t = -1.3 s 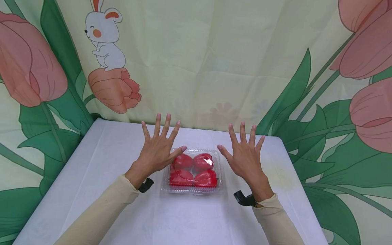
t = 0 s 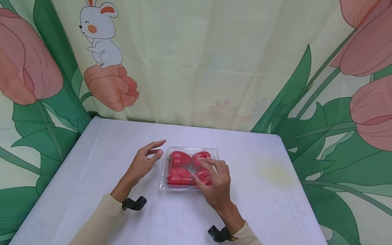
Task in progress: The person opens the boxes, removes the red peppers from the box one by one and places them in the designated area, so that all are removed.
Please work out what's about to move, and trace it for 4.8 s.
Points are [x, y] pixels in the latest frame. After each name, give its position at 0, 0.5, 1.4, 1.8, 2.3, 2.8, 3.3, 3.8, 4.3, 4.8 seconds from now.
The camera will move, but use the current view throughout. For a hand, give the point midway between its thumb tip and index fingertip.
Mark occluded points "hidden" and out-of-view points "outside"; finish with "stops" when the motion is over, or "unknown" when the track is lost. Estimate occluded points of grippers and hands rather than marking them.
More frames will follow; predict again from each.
clear plastic clamshell box lid: [191, 167] [191, 167] [191, 167] [191, 167] [191, 166] [191, 165] [190, 164] [190, 163] [191, 161] [191, 159]
left hand: [166, 147] [162, 156] [163, 165] stops
right hand: [197, 167] [182, 183] [173, 194] [174, 192] [174, 190] [174, 190] [174, 188] [175, 186] [177, 181] [178, 176]

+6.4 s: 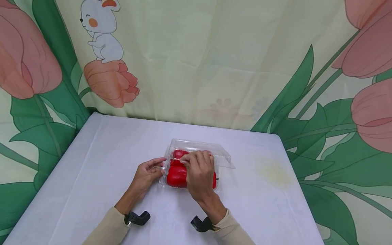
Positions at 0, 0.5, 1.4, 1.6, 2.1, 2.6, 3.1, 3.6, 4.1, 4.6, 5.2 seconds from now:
clear plastic clamshell box lid: [198, 149] [198, 141] [194, 132] [195, 130] [196, 129] [196, 127] [196, 124] [194, 127] [192, 135] stops
right hand: [183, 158] [187, 141] [214, 122] [220, 121] [227, 119] [227, 123] [223, 130] [221, 136] [219, 139] [220, 139] [213, 154]

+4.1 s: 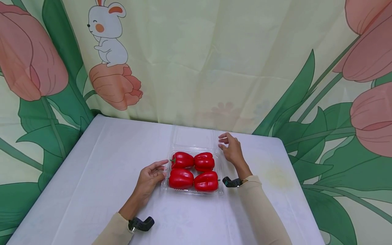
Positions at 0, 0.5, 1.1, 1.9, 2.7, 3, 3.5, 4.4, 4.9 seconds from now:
red bell pepper: [206, 182] [206, 182] [206, 182] [206, 182] [206, 181] [207, 180] [208, 179] [221, 169] [230, 161]
right hand: [221, 141] [222, 141] [215, 156] [204, 178] [204, 181] [205, 180] [206, 179] [220, 169] [231, 160]

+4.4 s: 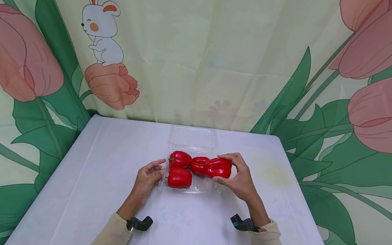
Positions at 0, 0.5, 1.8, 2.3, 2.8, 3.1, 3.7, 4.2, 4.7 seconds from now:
red bell pepper: [218, 168] [228, 160] [234, 160] stops
right hand: [217, 168] [228, 158] [234, 157] [232, 158] [231, 159] [231, 157] [231, 152] [222, 155] [209, 161]

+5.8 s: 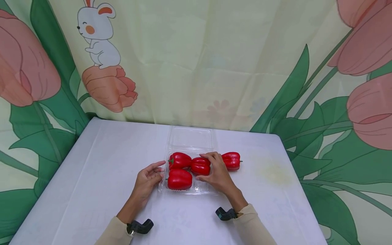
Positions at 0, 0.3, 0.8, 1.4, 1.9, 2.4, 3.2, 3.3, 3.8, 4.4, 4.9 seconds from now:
red bell pepper: [200, 167] [200, 167] [202, 167] [203, 164] [208, 162] [213, 163] [228, 167] [229, 168] [236, 175] [236, 180] [236, 180]
right hand: [200, 167] [200, 167] [201, 167] [203, 165] [208, 162] [213, 163] [228, 167] [230, 168] [236, 174] [236, 179] [235, 180]

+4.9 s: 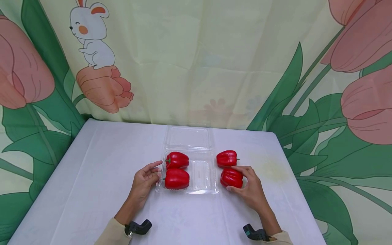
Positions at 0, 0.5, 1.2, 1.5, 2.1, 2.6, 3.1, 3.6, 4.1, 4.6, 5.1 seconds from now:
right hand: [232, 179] [231, 179] [229, 178] [230, 177] [225, 171] [211, 171] [196, 172] [184, 176] [178, 177] stops

